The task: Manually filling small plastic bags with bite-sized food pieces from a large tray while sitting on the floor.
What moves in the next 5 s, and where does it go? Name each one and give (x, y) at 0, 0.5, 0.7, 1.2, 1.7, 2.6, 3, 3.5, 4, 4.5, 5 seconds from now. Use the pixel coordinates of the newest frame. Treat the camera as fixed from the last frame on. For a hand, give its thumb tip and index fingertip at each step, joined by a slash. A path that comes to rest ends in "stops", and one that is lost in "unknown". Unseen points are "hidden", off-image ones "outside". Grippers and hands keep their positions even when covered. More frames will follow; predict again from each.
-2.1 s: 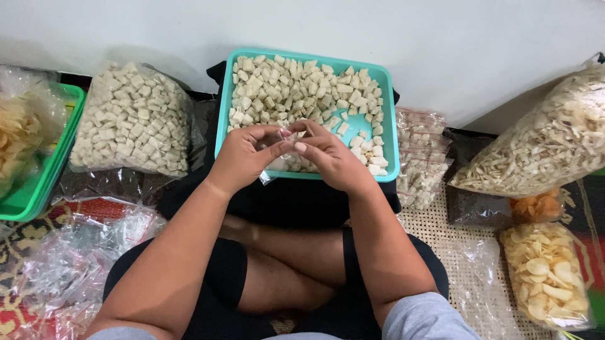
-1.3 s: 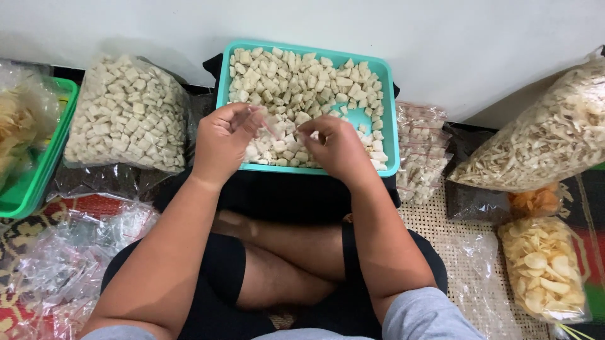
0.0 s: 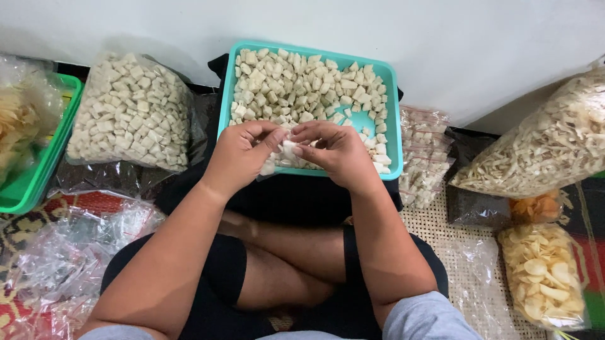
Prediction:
small clear zip bag: (278, 154) (276, 166) (274, 166) (286, 155) (291, 147) (287, 140) (292, 142) (287, 143) (269, 119) (274, 123) (278, 122)
pale cracker cube: (268, 167) (268, 175) (264, 174) (276, 163) (279, 161) hidden hidden (274, 154) (265, 146) (256, 137) (257, 137)
pale cracker cube: (288, 146) (288, 153) (289, 154) (292, 155) (292, 152) (281, 136) (280, 135) (272, 132) (264, 128) (256, 124) (258, 121)
left hand: (281, 132)/(284, 136) (289, 153)/(288, 141) (289, 149)/(286, 140) (282, 141)/(282, 126) (283, 149)/(283, 126) (284, 138)/(278, 117) (286, 139)/(287, 126) (280, 129)/(283, 125) (249, 106)/(250, 108) (248, 105)/(261, 111) (260, 116)/(262, 108)
right hand: (292, 154)/(293, 139) (296, 159)/(290, 145) (290, 160)/(287, 150) (309, 149)/(300, 151) (315, 151)/(302, 154) (312, 146)/(299, 152) (318, 148)/(299, 151) (317, 148)/(289, 138) (310, 141)/(305, 133) (296, 150)/(305, 137) (313, 124)/(317, 113)

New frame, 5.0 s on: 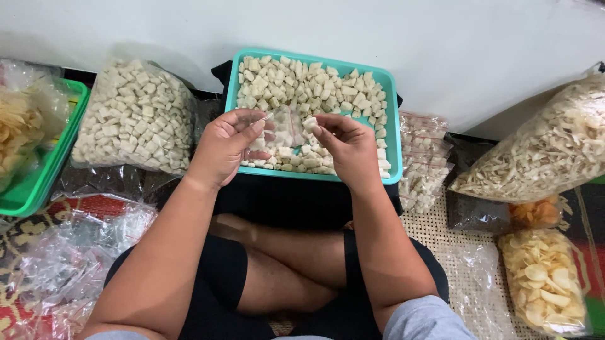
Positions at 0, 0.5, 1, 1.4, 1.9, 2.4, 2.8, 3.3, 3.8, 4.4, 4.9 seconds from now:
small clear zip bag: (278, 128) (278, 130) (280, 132) (281, 136) (279, 138) (271, 124) (263, 119) (270, 126) (271, 126) (277, 126) (277, 126)
pale cracker cube: (257, 144) hidden hidden hidden hidden (252, 138) (246, 135) (250, 140) (249, 139) hidden hidden
pale cracker cube: (258, 127) hidden hidden hidden hidden hidden (243, 122) (250, 127) stops
pale cracker cube: (310, 124) (297, 129) (290, 139) (276, 134) (270, 134) (265, 134) (262, 130) (265, 136) (265, 136) (271, 139) (272, 140)
left hand: (261, 123)/(263, 115) (265, 126)/(265, 119) (268, 125)/(269, 119) (270, 130)/(269, 125) (272, 130)/(272, 128) (253, 112)/(253, 111) (238, 106)/(245, 110) (252, 115)/(255, 113) (252, 117)/(253, 112) (265, 131)/(264, 114) (265, 133)/(264, 115)
right hand: (312, 130)/(316, 119) (301, 135)/(307, 128) (291, 151)/(294, 130) (297, 140)/(286, 131) (298, 148)/(282, 140) (311, 128)/(296, 120) (289, 145)/(281, 139) (294, 146)/(296, 144) (312, 123)/(314, 112) (310, 127)/(314, 118) (316, 119)/(322, 113)

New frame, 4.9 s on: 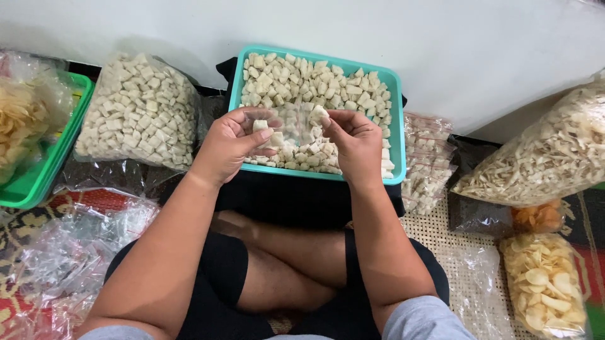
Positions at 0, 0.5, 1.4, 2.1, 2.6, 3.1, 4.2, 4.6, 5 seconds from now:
small clear zip bag: (283, 126) (281, 127) (284, 135) (283, 138) (267, 119) (269, 122) (277, 131) stops
pale cracker cube: (260, 126) (260, 126) (267, 131) (263, 129) (242, 119) (247, 120) (257, 126) stops
pale cracker cube: (277, 139) (277, 139) (283, 146) (279, 146) (264, 132) (267, 133) (275, 142) hidden hidden
pale cracker cube: (319, 114) (313, 120) (294, 128) (279, 131) (259, 116) (263, 118) (273, 125) stops
left hand: (271, 132)/(270, 114) (270, 132)/(270, 115) (278, 137)/(278, 121) (276, 135)/(276, 121) (258, 117)/(254, 107) (262, 122)/(260, 109) (275, 132)/(273, 118) stops
right hand: (322, 120)/(328, 113) (314, 126)/(321, 118) (304, 134)/(307, 129) (299, 135)/(296, 136) (308, 153)/(304, 144) (302, 148)/(300, 137) (296, 137)/(303, 131) (290, 137)/(299, 129) (300, 132)/(305, 131)

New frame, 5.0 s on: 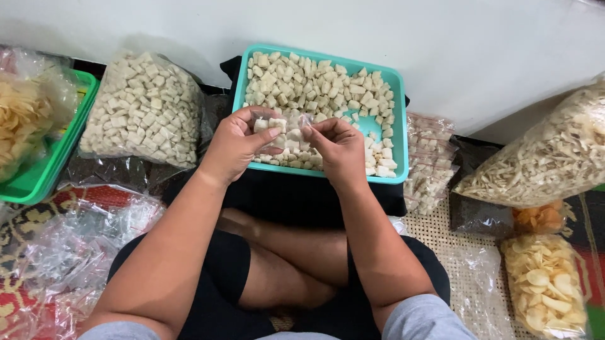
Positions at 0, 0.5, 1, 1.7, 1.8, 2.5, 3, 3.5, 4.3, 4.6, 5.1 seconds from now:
small clear zip bag: (282, 129) (282, 130) (283, 130) (285, 131) (285, 130) (285, 132) (280, 130) (270, 123) (250, 114) (246, 112) (253, 115)
pale cracker cube: (261, 125) (263, 126) (266, 127) (265, 125) (265, 124) (267, 124) (259, 124) (249, 120) (228, 113) (223, 110) (230, 113)
pale cracker cube: (277, 124) (279, 125) (281, 126) (281, 125) (282, 124) (282, 124) (275, 124) (265, 119) (244, 108) (238, 105) (246, 108)
left hand: (278, 130)/(275, 116) (280, 132)/(277, 118) (282, 143)/(277, 118) (275, 132)/(278, 117) (275, 131)/(278, 116) (277, 128)/(280, 117) (282, 129)/(278, 115) (271, 119)/(266, 103) (252, 110)/(242, 97) (241, 105)/(235, 94) (252, 111)/(242, 96)
right hand: (304, 131)/(309, 130) (295, 141)/(304, 129) (298, 138)/(305, 133) (299, 130)/(303, 127) (302, 130)/(305, 128) (299, 131)/(302, 129) (297, 133)/(296, 131) (305, 127)/(295, 128) (263, 157)/(259, 143) (268, 156)/(266, 144) (290, 129)/(295, 116)

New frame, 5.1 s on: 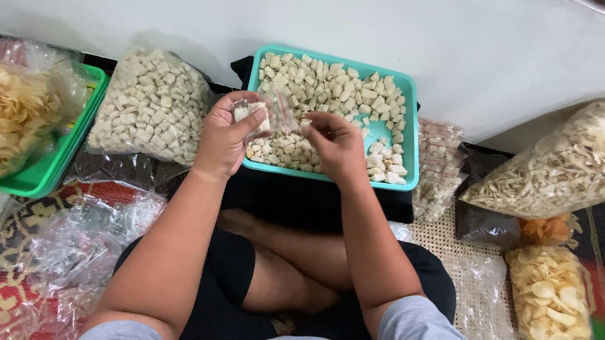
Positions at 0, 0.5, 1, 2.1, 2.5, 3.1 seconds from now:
small clear zip bag: (264, 116) (285, 130) (287, 132) (278, 122) (280, 123) (282, 127)
pale cracker cube: (241, 113) (264, 126) (266, 127) (256, 121) stops
pale cracker cube: (257, 109) (280, 124) (282, 126) (271, 116) (273, 117) (275, 119)
pale cracker cube: (306, 124) (307, 128) (297, 142) (289, 133) stops
left hand: (264, 112)/(254, 97) (289, 128)/(282, 112) (290, 130)/(284, 116) (279, 119)/(272, 106) stops
right hand: (300, 131)/(306, 118) (304, 133)/(310, 124) (309, 146)/(305, 141) (351, 155)/(342, 141) (355, 151)/(347, 148) (332, 144)/(325, 138)

